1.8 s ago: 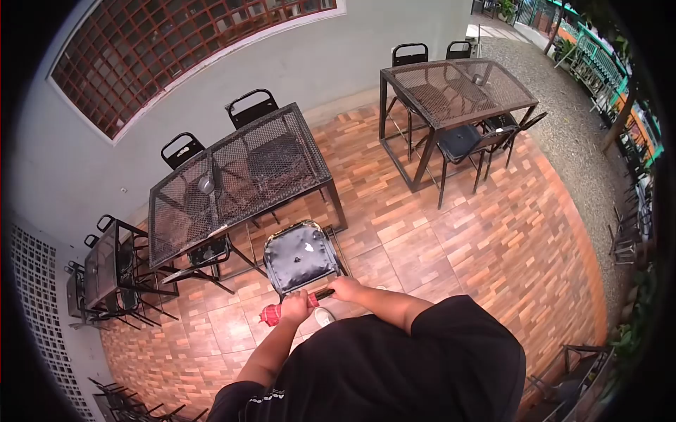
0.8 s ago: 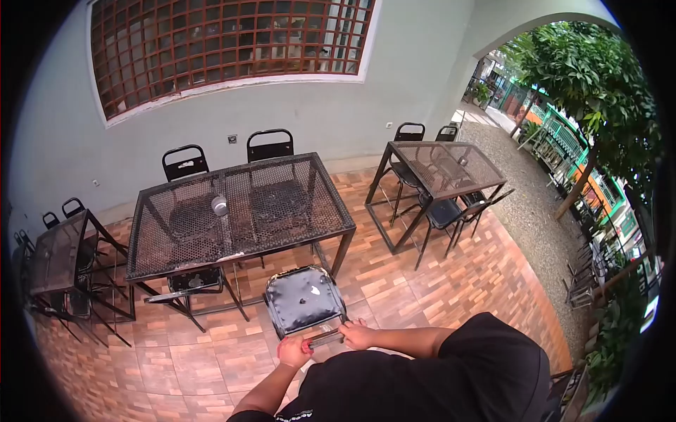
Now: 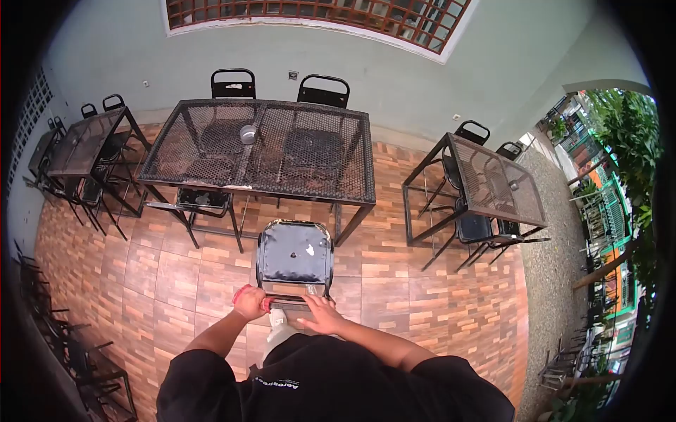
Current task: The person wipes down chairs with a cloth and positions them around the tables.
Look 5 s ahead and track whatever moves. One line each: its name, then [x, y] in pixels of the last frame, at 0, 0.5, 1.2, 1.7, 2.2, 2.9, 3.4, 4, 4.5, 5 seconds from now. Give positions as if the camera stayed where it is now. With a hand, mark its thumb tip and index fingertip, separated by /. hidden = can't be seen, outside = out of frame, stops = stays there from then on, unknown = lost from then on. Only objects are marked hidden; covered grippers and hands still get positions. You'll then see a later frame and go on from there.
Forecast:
red checked cloth: [254, 299] [246, 301] [246, 298] [252, 297] [242, 287] [256, 298] [305, 305] [332, 307] [319, 304] [338, 295]
black metal chair with chipped seat: [295, 258] [289, 270] [284, 263] [266, 254] [268, 250] [293, 262] [325, 274] [339, 275] [318, 257] [307, 254]
left hand: [269, 305]/[263, 298] [280, 306]/[276, 299] [272, 303]/[268, 297] [259, 293]/[251, 290] [264, 304]/[260, 295] [292, 309]/[290, 301] [345, 313]/[340, 293] [328, 313]/[328, 301] [294, 293]/[285, 298] [292, 296]/[283, 299]
right hand: [301, 321]/[305, 294] [312, 325]/[307, 303] [307, 311]/[315, 306] [295, 312]/[306, 311] [297, 313]/[308, 310] [318, 314]/[322, 295] [348, 341]/[344, 328] [329, 321]/[335, 296] [319, 303]/[328, 301] [341, 298]/[334, 293]

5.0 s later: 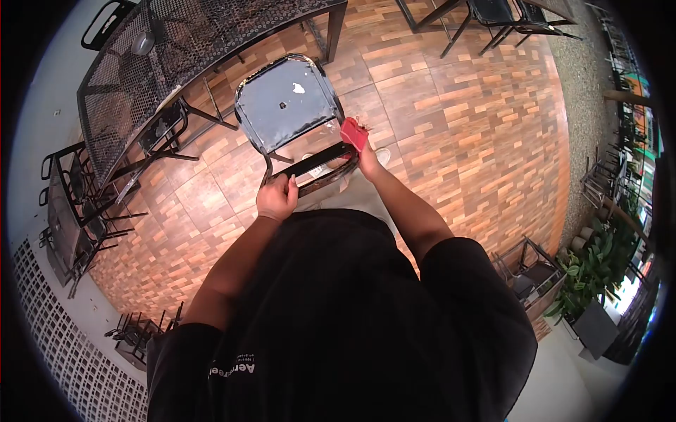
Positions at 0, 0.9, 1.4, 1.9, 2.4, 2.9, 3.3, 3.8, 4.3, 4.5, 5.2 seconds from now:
red checked cloth: [353, 134] [336, 138] [336, 138] [339, 145] [339, 137] [339, 136] [338, 135] [346, 122] [328, 84] [365, 99] [328, 82]
black metal chair with chipped seat: [286, 110] [284, 99] [283, 99] [283, 97] [282, 102] [282, 94] [284, 101] [285, 96] [287, 89] stops
right hand: [359, 138]/[348, 133] [336, 131]/[338, 133] [335, 136]/[339, 136] [330, 136]/[329, 141] [333, 131]/[344, 134] [333, 131]/[332, 140] [335, 128]/[344, 129] [343, 119]/[348, 117] [323, 80]/[334, 87] [362, 85]/[370, 98] [320, 73]/[335, 84]

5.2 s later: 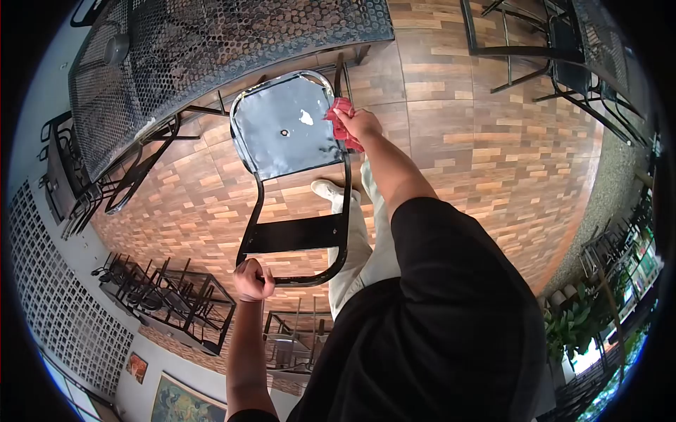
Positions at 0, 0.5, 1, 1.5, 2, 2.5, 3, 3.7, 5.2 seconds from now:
red checked cloth: [343, 121] [358, 205] [356, 182] [341, 184] [325, 128] [323, 102] [356, 140] [538, 180] hidden
black metal chair with chipped seat: [286, 138] [287, 136] [296, 128] [289, 116] [278, 88] [282, 64] [276, 59] [262, 68] [273, 65]
left hand: [270, 265]/[260, 274] [270, 269]/[258, 277] [241, 220]/[252, 240] [243, 220]/[240, 236] [220, 180]/[214, 198] [215, 147]/[211, 160] [203, 134]/[209, 148] [236, 150]/[255, 152] unknown
right hand: [336, 110]/[353, 122] [345, 180]/[351, 197] [326, 197]/[332, 208] [317, 199]/[330, 203] [305, 144]/[317, 148] [299, 117]/[308, 119] [343, 140]/[347, 140] [535, 172]/[530, 178] unknown

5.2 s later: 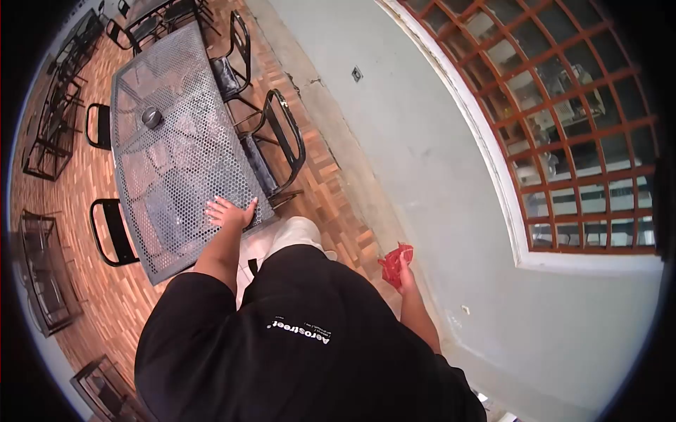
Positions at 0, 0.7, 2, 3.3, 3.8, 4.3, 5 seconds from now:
red checked cloth: [395, 265] [291, 123] [347, 99] [359, 75] [299, 147] [285, 143] [275, 137]
black metal chair with white speckles: [264, 160] [261, 161] [284, 146] [287, 130] [282, 137] stops
left hand: [254, 200]/[215, 197] [256, 198]/[213, 195] [255, 197]/[212, 196] [237, 164]/[215, 187] [237, 167]/[215, 188] unknown
right hand: [402, 253]/[390, 256] [282, 105]/[281, 113] [335, 92]/[336, 93] [350, 71]/[351, 68] [292, 131]/[288, 132] [283, 129]/[279, 131] [295, 145]/[302, 144]

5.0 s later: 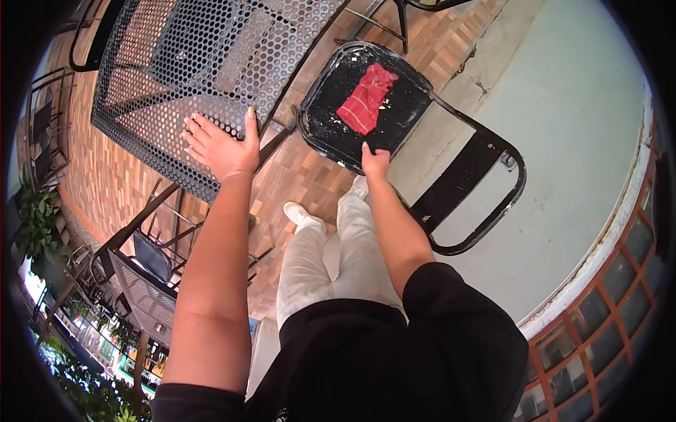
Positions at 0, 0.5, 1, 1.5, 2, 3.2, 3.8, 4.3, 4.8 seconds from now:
red checked cloth: [367, 99] [368, 99] [370, 99] [382, 143] [383, 142] [334, 129] [359, 98] [396, 71] [398, 119]
left hand: [251, 110]/[193, 113] [250, 112]/[195, 113] [251, 114]/[196, 113] [247, 119]/[196, 117] [307, 11]/outside unknown
right hand: [368, 139]/[377, 144] [364, 93]/[373, 83] [346, 86]/[375, 69] [371, 132]/[400, 123] [372, 131]/[399, 120] [350, 107]/[351, 120] [359, 79]/[393, 82] [365, 57]/[400, 53] [370, 116]/[395, 100]

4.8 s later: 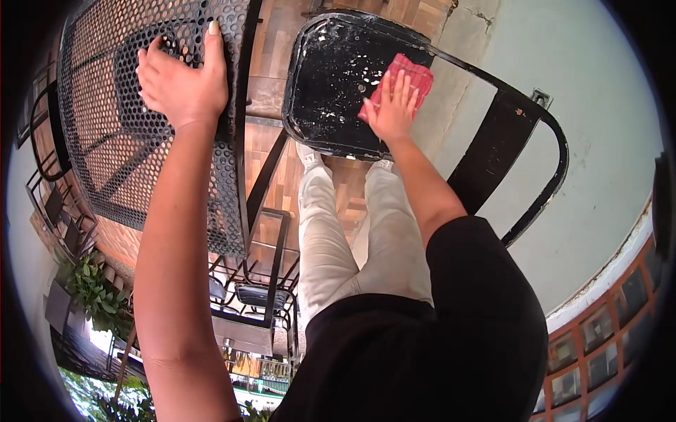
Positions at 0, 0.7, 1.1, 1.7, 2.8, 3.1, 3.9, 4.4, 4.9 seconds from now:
red checked cloth: [399, 90] [395, 107] [334, 65] [382, 53] [355, 131] [412, 72] [400, 92] [336, 102] [385, 47]
right hand: [363, 98]/[387, 71] [363, 117]/[380, 89] [301, 91]/[315, 57] [341, 58]/[370, 33] [332, 154]/[332, 125] [386, 68]/[410, 51] [368, 98]/[381, 73] [306, 125]/[315, 92] [342, 45]/[376, 21]

